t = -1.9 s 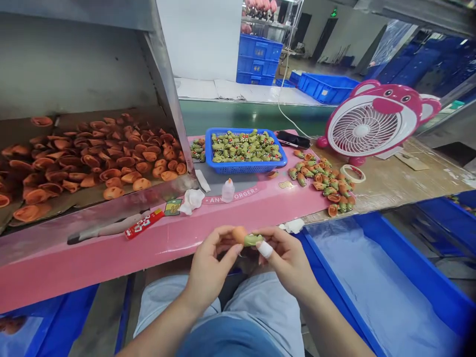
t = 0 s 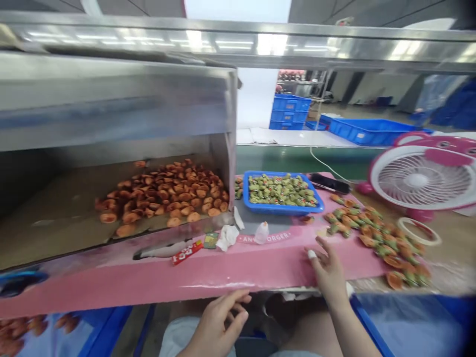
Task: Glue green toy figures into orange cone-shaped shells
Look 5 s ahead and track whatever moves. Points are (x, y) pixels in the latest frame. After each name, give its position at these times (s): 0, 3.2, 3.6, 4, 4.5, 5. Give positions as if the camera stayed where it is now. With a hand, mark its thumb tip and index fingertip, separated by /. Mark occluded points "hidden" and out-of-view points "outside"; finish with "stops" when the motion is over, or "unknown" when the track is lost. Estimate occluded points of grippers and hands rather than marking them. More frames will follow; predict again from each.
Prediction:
clear plastic glue bottle: (262, 233) hidden outside outside outside outside
left hand: (245, 309)/(250, 291) (276, 297)/(272, 293) (273, 303)/(272, 301) (273, 305)/(272, 303) (273, 304)/(272, 304) (269, 297)/(266, 297)

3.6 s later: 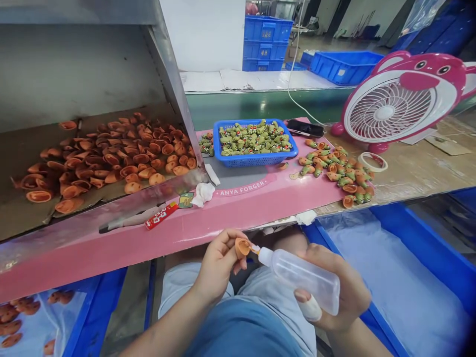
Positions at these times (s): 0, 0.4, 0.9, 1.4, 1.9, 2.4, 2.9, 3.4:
clear plastic glue bottle: (300, 276) (297, 275) (291, 274) (288, 274) (289, 267) (290, 268) (284, 269) (284, 269)
right hand: (294, 289)/(303, 257) (293, 286)/(302, 258) (288, 283)/(294, 257) (285, 283)/(290, 258) (285, 273)/(292, 255) (285, 273)/(293, 257) (283, 278)/(288, 258) (282, 278)/(286, 259)

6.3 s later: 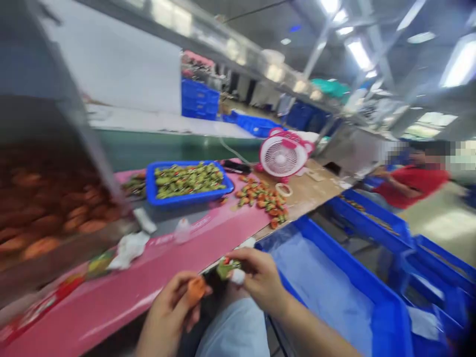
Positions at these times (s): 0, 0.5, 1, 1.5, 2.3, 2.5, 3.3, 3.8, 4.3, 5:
orange cone-shaped shell: (196, 290) (196, 305) (196, 307) (196, 308) (193, 304) (195, 305) (199, 305) (195, 307) (207, 297) (207, 295)
green toy figure: (227, 268) (208, 300) (206, 302) (209, 304) (204, 297) (205, 297) (210, 296) (209, 296) (217, 288) (218, 288)
left hand: (204, 291)/(199, 285) (199, 302)/(199, 296) (195, 298)/(197, 298) (200, 300)/(201, 302) (194, 297)/(197, 294) (194, 299)/(197, 297) (202, 298)/(204, 296) (201, 296)/(204, 293) (208, 288)/(209, 288) (208, 289)/(211, 292)
right hand: (224, 278)/(223, 261) (210, 317)/(205, 293) (216, 303)/(202, 295) (212, 311)/(204, 298) (214, 303)/(200, 294) (214, 304)/(200, 295) (219, 303)/(205, 292) (219, 302)/(206, 291) (218, 299)/(212, 280) (229, 293)/(214, 283)

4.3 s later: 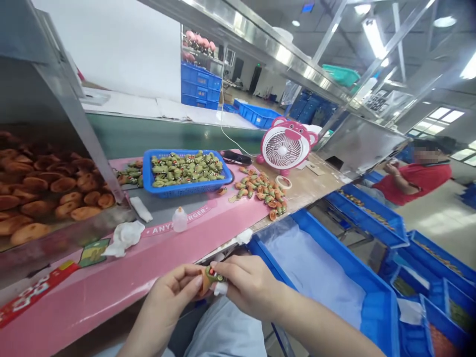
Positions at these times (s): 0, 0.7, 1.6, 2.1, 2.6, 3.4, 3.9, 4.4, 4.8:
orange cone-shaped shell: (205, 283) (204, 281) (192, 275) (187, 272) (189, 274) (187, 285) (187, 290) (187, 294) (185, 308)
green toy figure: (215, 275) (216, 274) (203, 270) (202, 278) (204, 277) (204, 291) (204, 295) (204, 298) (203, 309)
left hand: (206, 274)/(206, 274) (205, 275)/(208, 277) (182, 290)/(193, 274) (187, 275)/(189, 257) (192, 286)/(191, 262) (188, 305)/(187, 272) (188, 306)/(188, 275) (185, 316)/(185, 278) (181, 329)/(181, 296)
right hand: (216, 285)/(210, 266) (227, 279)/(212, 270) (204, 265)/(201, 266) (207, 284)/(202, 271) (210, 282)/(203, 272) (209, 301)/(203, 283) (208, 303)/(203, 287) (208, 309)/(202, 289) (220, 313)/(204, 300)

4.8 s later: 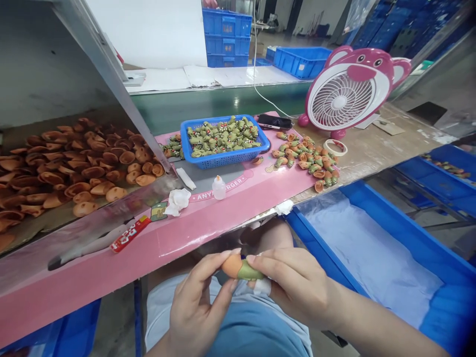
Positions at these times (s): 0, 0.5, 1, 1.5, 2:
orange cone-shaped shell: (232, 265) (236, 264) (233, 240) (236, 245) (232, 247)
green toy figure: (250, 271) (254, 270) (248, 245) (244, 241) (240, 244)
left hand: (230, 280)/(228, 256) (235, 282)/(230, 254) (238, 249)/(236, 234) (231, 257)/(233, 251) (232, 253)/(232, 256)
right hand: (267, 277)/(251, 263) (267, 275)/(252, 264) (249, 250)/(245, 247) (256, 248)/(244, 237) (251, 247)/(239, 239)

